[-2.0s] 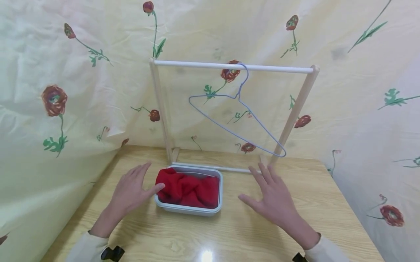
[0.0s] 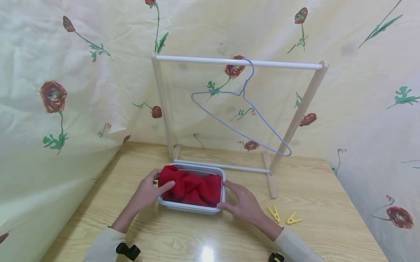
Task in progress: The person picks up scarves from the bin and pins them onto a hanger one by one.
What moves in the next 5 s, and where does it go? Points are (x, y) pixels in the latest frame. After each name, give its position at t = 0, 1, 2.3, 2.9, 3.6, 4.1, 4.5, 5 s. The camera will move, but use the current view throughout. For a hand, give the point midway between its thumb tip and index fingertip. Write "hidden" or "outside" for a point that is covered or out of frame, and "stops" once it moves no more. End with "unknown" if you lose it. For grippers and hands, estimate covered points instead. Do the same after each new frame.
left hand: (177, 178) (183, 182) (188, 180) (191, 182) (192, 182) (189, 176) (188, 171) (188, 166)

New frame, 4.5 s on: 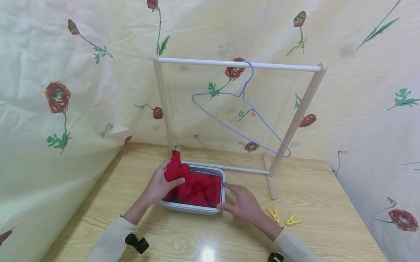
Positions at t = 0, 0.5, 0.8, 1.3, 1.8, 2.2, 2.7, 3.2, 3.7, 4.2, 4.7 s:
red scarf: (192, 183) (191, 181) (190, 179) (188, 176) (186, 172) (183, 169) (183, 164) (184, 159) (188, 157) (194, 154) (199, 156)
left hand: (189, 171) (188, 166) (188, 163) (185, 159) (182, 154) (179, 149) (178, 145) (178, 139) (182, 135) (187, 131) (192, 132)

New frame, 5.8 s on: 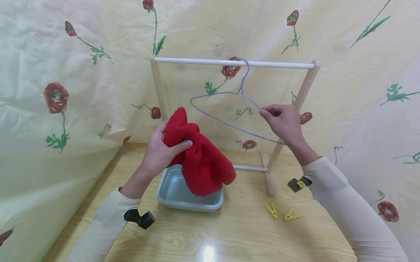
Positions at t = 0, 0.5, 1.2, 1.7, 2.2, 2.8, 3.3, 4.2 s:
red scarf: (198, 155) (197, 160) (198, 164) (197, 167) (197, 169) (202, 162) (207, 163) (215, 162)
blue wire hanger: (240, 94) (246, 84) (244, 99) (241, 121) (234, 133) (228, 138) (222, 142) (219, 138)
left hand: (192, 132) (190, 137) (192, 141) (190, 144) (188, 144) (192, 138) (201, 138) (214, 142)
right hand: (267, 111) (274, 104) (275, 119) (272, 137) (264, 149) (257, 154) (251, 156) (247, 156)

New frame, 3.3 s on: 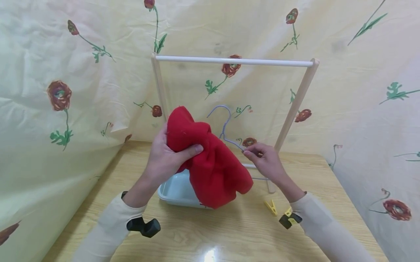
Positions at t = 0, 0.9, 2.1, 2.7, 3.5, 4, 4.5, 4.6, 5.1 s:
red scarf: (208, 159) (216, 159) (212, 162) (215, 163) (216, 171) (215, 170) (214, 174) (213, 173) (210, 171)
blue wire hanger: (222, 139) (219, 135) (215, 134) (216, 135) (218, 131) (217, 132) (217, 134) (218, 133) (215, 138)
left hand: (201, 135) (214, 138) (207, 141) (207, 144) (202, 152) (201, 151) (198, 152) (197, 152) (192, 147)

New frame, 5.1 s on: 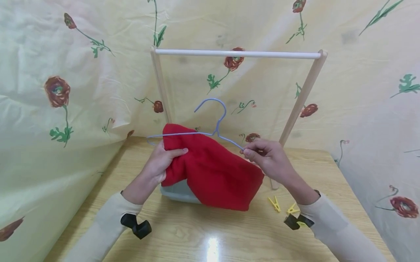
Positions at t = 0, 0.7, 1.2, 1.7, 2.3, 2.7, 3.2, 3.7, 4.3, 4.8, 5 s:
red scarf: (211, 169) (211, 174) (209, 173) (211, 173) (216, 172) (218, 173) (217, 174) (215, 177) (215, 180) (214, 177) (211, 174)
blue wire hanger: (216, 135) (214, 135) (213, 134) (213, 134) (213, 133) (212, 134) (211, 136) (209, 137) stops
left hand: (192, 144) (187, 145) (191, 151) (193, 151) (194, 152) (195, 152) (196, 151) (203, 155) (216, 161) (213, 157) (212, 150)

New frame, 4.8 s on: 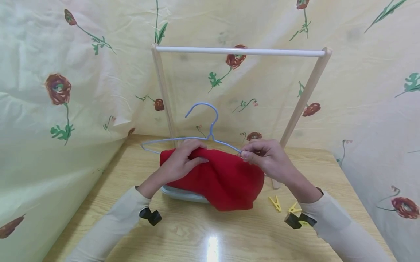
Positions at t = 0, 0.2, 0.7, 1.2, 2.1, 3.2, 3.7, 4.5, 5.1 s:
red scarf: (215, 175) (213, 173) (210, 166) (209, 164) (212, 177) (209, 177) (207, 160) (209, 170) (208, 174)
blue wire hanger: (211, 138) (210, 138) (207, 140) (206, 140) (209, 129) (205, 138) (202, 142) (207, 130) (210, 125)
left hand: (214, 156) (214, 149) (211, 137) (212, 135) (221, 153) (223, 153) (218, 134) (224, 146) (227, 155)
right hand: (247, 156) (247, 157) (244, 160) (243, 161) (246, 148) (243, 153) (239, 161) (244, 151) (245, 147)

